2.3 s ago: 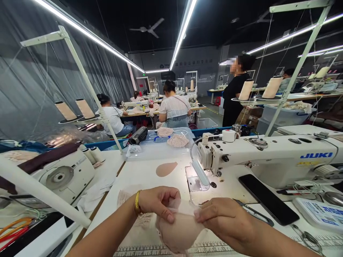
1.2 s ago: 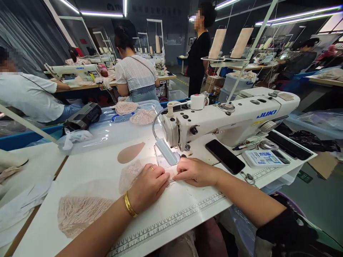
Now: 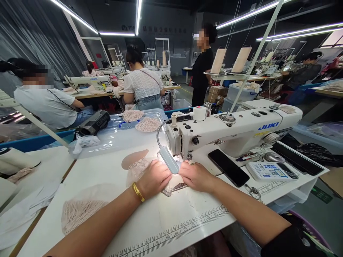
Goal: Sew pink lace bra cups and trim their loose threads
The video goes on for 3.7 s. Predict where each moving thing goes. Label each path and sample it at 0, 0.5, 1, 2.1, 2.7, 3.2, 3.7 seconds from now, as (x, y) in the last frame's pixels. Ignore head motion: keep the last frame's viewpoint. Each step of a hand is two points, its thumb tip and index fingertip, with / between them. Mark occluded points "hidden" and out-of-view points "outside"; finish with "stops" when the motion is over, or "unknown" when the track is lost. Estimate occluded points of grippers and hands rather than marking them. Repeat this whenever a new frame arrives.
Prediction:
pink lace bra cup with pad: (161, 166) (161, 165) (149, 167) (167, 214) (170, 211) (176, 215) (179, 198)
left hand: (171, 175)/(171, 179) (170, 172)/(170, 177) (158, 167)/(164, 171) (153, 200)/(156, 195) (160, 197)/(163, 190) (165, 219)/(166, 230) (169, 200)/(166, 207)
right hand: (185, 174)/(180, 177) (186, 173)/(184, 176) (178, 177)/(176, 179) (183, 213)/(186, 183) (186, 220)/(188, 184) (180, 181)/(181, 187) unknown

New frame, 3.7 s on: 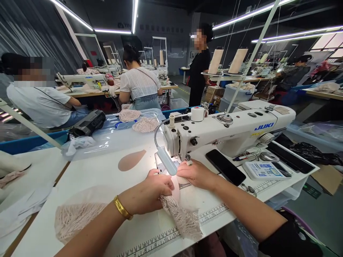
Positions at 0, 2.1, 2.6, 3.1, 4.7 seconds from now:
pink lace bra cup with pad: (177, 200) (177, 182) (180, 176) (171, 182) (176, 176)
left hand: (167, 202)/(164, 209) (167, 177)/(166, 187) unknown

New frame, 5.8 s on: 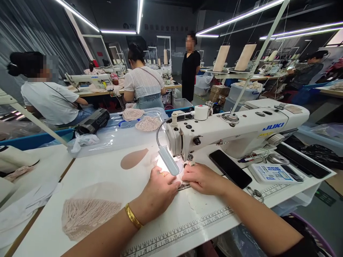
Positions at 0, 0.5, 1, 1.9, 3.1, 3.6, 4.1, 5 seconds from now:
pink lace bra cup with pad: (177, 173) (165, 163) (159, 158) stops
pink lace and mesh cup panel: (89, 213) (89, 213) (89, 213) (142, 233) hidden hidden outside (155, 199)
teardrop-shaped pink pad: (133, 159) (133, 159) (133, 159) (133, 159) hidden hidden (166, 215) (165, 183)
right hand: (190, 178)/(186, 185) (189, 174)/(187, 179) (187, 175)/(184, 179) (155, 204)/(163, 208) (172, 207)/(171, 187) unknown

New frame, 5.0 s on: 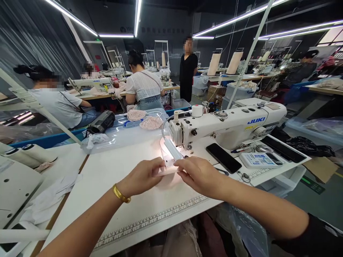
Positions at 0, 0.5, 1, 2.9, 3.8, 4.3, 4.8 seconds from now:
pink lace and mesh cup panel: (163, 177) (155, 172) (155, 175) (158, 180) (156, 182) (152, 177) (155, 172)
bundle of pink lace cups: (182, 241) (182, 241) hidden outside hidden hidden hidden
left hand: (163, 175)/(162, 176) (167, 204)/(165, 211) unknown
right hand: (181, 172)/(174, 168) (174, 172)/(176, 176) (178, 173)/(175, 178) (180, 176)/(178, 176) (179, 179)/(178, 177) (174, 173)/(173, 176) (176, 169)/(174, 174)

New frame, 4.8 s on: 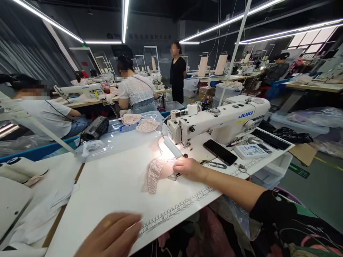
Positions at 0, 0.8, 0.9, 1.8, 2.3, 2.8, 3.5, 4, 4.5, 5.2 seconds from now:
pink lace and mesh cup panel: (156, 173) (171, 173) (171, 173) (172, 172) (171, 169) (174, 169) (170, 167) (157, 189) (166, 199) (167, 190)
teardrop-shaped pink pad: (168, 169) (177, 169) (177, 168) (178, 167) (177, 167) (178, 167) hidden hidden (180, 211) (179, 196)
right hand: (177, 168)/(176, 173) (184, 164)/(181, 169) (184, 163)/(181, 168) (187, 162)/(184, 165) (187, 160)/(185, 163) (188, 162)/(185, 166) (176, 167)/(174, 161) (178, 183)/(177, 171) unknown

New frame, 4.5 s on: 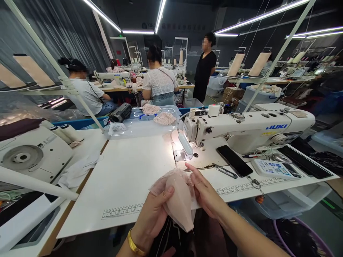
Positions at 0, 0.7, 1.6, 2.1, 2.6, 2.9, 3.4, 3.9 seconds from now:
pink lace and mesh cup panel: (170, 186) (173, 179) (167, 174) (167, 178) (167, 180) (168, 177) (170, 175) (192, 200)
teardrop-shaped pink pad: (181, 200) (182, 188) (181, 179) (184, 182) (182, 185) (183, 185) (184, 183) (192, 179)
left hand: (175, 185)/(178, 176) (174, 171)/(175, 168) (172, 166)/(174, 170) (168, 168)/(174, 167) (173, 171)/(177, 168) (174, 171)/(176, 168) (178, 168)/(178, 166) (181, 193)/(180, 199)

